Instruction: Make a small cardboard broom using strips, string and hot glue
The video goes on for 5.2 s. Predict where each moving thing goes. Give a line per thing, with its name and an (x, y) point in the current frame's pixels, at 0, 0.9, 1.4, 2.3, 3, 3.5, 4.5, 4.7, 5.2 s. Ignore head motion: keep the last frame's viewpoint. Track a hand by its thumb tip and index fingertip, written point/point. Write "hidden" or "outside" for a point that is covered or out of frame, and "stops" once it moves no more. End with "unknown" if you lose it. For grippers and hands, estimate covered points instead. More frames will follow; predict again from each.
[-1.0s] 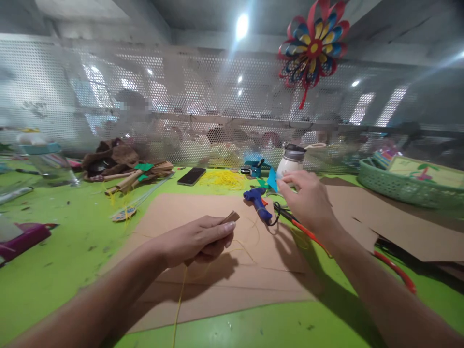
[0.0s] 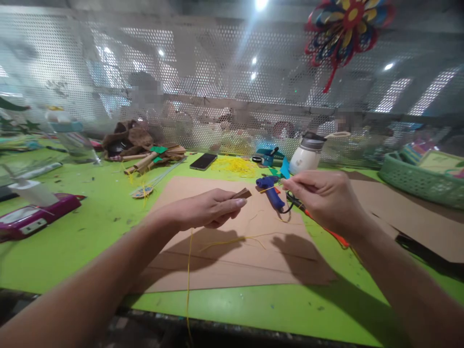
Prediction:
bundle of brown cardboard strips: (238, 196) (251, 210) (255, 213) (243, 194) (216, 200) (213, 201) (203, 202) (234, 193) (241, 205)
yellow string: (228, 242) (228, 247) (222, 254) (235, 252) (218, 241) (221, 237) (198, 256) (189, 264) (189, 264)
left hand: (249, 203)/(229, 221) (264, 219)/(241, 235) (267, 219)/(245, 238) (253, 200)/(240, 217) (221, 175)/(224, 187) (215, 177)/(218, 187) (214, 175)/(212, 185) (244, 196)/(234, 215) (255, 210)/(238, 227)
right hand: (284, 184)/(289, 199) (296, 167)/(303, 185) (300, 168)/(309, 181) (286, 171)/(286, 181) (223, 235)/(224, 247) (226, 250)/(230, 267) unknown

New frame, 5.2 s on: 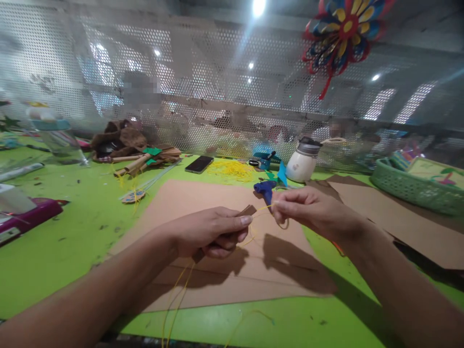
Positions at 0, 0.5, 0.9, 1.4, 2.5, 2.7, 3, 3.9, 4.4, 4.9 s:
bundle of brown cardboard strips: (242, 214) (252, 222) (253, 224) (214, 207) (221, 207) (222, 211) (222, 214) (208, 236) (220, 232) (226, 238)
yellow string: (185, 280) (190, 285) (200, 286) (206, 283) (219, 278) (225, 277) (223, 276) (250, 248) (262, 243) (262, 238)
left hand: (256, 220)/(239, 238) (265, 228)/(245, 250) (269, 233)/(245, 248) (228, 189)/(229, 199) (225, 189)/(225, 189) (222, 190)/(221, 192) (223, 194)/(225, 191) (233, 208)/(230, 224) (247, 210)/(241, 232) (248, 213)/(250, 230)
right hand: (275, 205)/(278, 223) (281, 182)/(288, 201) (302, 176)/(311, 181) unknown

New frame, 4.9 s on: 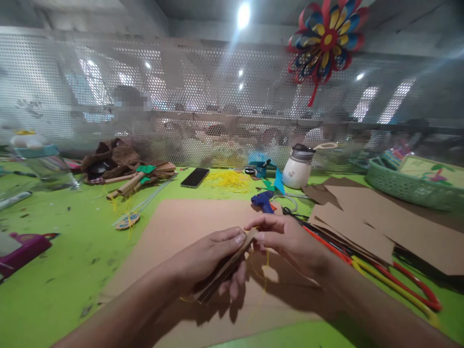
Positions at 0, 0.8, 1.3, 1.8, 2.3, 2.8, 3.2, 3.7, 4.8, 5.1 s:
bundle of brown cardboard strips: (226, 267) (226, 265) (244, 246) (250, 241) (250, 240) (236, 229) (230, 219) (227, 222) stops
yellow string: (264, 265) (264, 266) (262, 268) (263, 267) (264, 253) (261, 244) (247, 251) (242, 253) stops
blue hot glue gun: (263, 201) (263, 201) (263, 201) (263, 201) (263, 201) (261, 200) (279, 188) (273, 218) (273, 222) (273, 223)
left hand: (247, 237)/(251, 254) (247, 236)/(253, 252) (254, 263)/(253, 261) (257, 252)/(262, 262) (255, 250)/(248, 266) (238, 236)/(237, 252) (234, 225)/(235, 237) (230, 228)/(231, 238) (230, 235)/(230, 243) (231, 233)/(231, 242)
right hand: (254, 240)/(246, 232) (253, 242)/(246, 235) (256, 239)/(253, 239) (255, 231)/(256, 239) (274, 203)/(277, 210) (260, 207)/(264, 204) (274, 201)/(273, 202) (271, 232)/(276, 246) (275, 236)/(264, 237) (275, 238)/(260, 228)

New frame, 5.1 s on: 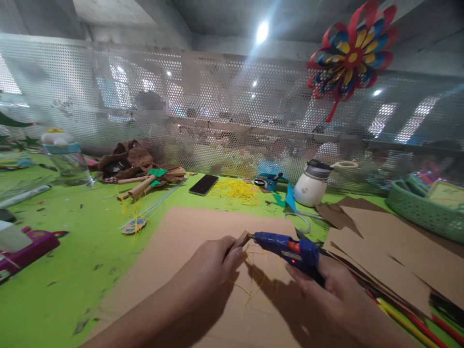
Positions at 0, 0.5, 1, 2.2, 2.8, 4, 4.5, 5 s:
bundle of brown cardboard strips: (239, 243) (239, 241) (239, 242) (244, 246) (253, 249) (264, 265) (262, 263) (259, 264)
yellow string: (254, 280) (254, 277) (256, 281) (256, 278) (262, 280) (270, 281) (264, 279) (281, 280)
blue hot glue gun: (290, 249) (292, 247) (289, 249) (295, 221) (285, 233) stops
left hand: (241, 253)/(240, 262) (239, 252)/(239, 261) (241, 252)/(240, 261) (248, 261)/(245, 270) (259, 260)/(267, 264) (267, 272)/(270, 292) (271, 286)/(280, 294) (270, 281)/(271, 285)
right hand: (292, 267)/(274, 251) (293, 265)/(283, 266) (289, 265)/(276, 257) (292, 229)/(290, 219) (263, 241)/(269, 214) (273, 252)/(266, 237) (279, 243)/(272, 226) (306, 226)/(306, 236)

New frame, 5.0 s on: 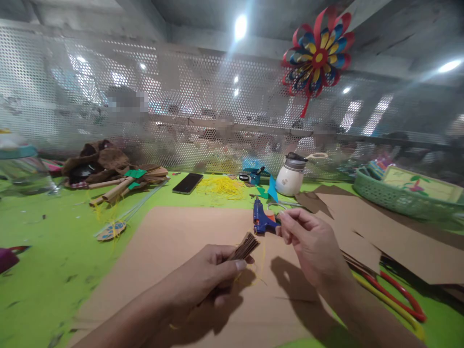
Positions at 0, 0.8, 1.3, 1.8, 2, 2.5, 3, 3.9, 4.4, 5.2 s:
bundle of brown cardboard strips: (241, 252) (223, 256) (220, 257) (220, 257) (221, 259) (216, 258) (218, 263) (232, 289) (242, 270) (230, 296)
yellow string: (260, 263) (257, 267) (255, 269) (251, 269) (252, 268) (254, 269) (249, 268) (260, 257) (259, 259) (267, 283)
left hand: (250, 265)/(253, 270) (230, 230)/(249, 252) (231, 235)/(232, 255) (230, 235)/(237, 246) (228, 233)/(234, 251) (229, 239)/(232, 249) (234, 242)/(233, 254) (252, 259)/(258, 278) (260, 272)/(259, 283) (250, 267)/(249, 292)
right hand: (280, 213)/(281, 222) (285, 207)/(282, 200) (284, 210)/(285, 219) (297, 202)/(299, 213) (284, 214)/(287, 213) (280, 217)/(283, 226) (264, 236)/(263, 242) (244, 252)/(251, 258) (247, 249)/(248, 233) (258, 260)/(245, 261)

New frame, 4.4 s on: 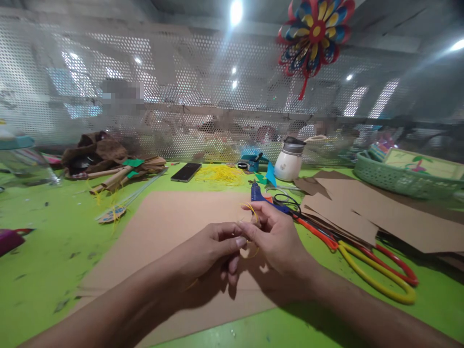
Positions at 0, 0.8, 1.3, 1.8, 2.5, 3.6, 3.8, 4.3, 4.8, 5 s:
bundle of brown cardboard strips: (233, 242) (221, 262) (234, 245) (240, 234) (217, 196) (210, 196) (217, 202) (228, 216) (223, 216) (218, 217)
yellow string: (251, 232) (257, 250) (256, 249) (257, 246) (262, 255) (241, 247) (238, 248) (241, 250) (246, 257) (247, 250)
left hand: (251, 242)/(250, 252) (241, 239)/(239, 259) (233, 226)/(252, 254) (252, 253)/(247, 243) (216, 209)/(215, 215) (208, 207)/(206, 211) (214, 213)/(214, 209) (222, 226)/(220, 223) (217, 226)/(205, 235) (210, 230)/(196, 239)
right hand: (239, 223)/(241, 209) (248, 229)/(236, 231) (254, 210)/(255, 227) (254, 205)/(257, 224) (287, 203)/(278, 200) (293, 175)/(292, 187) (270, 203)/(265, 179) (252, 236)/(248, 233) (306, 197)/(307, 225) (308, 174)/(315, 200)

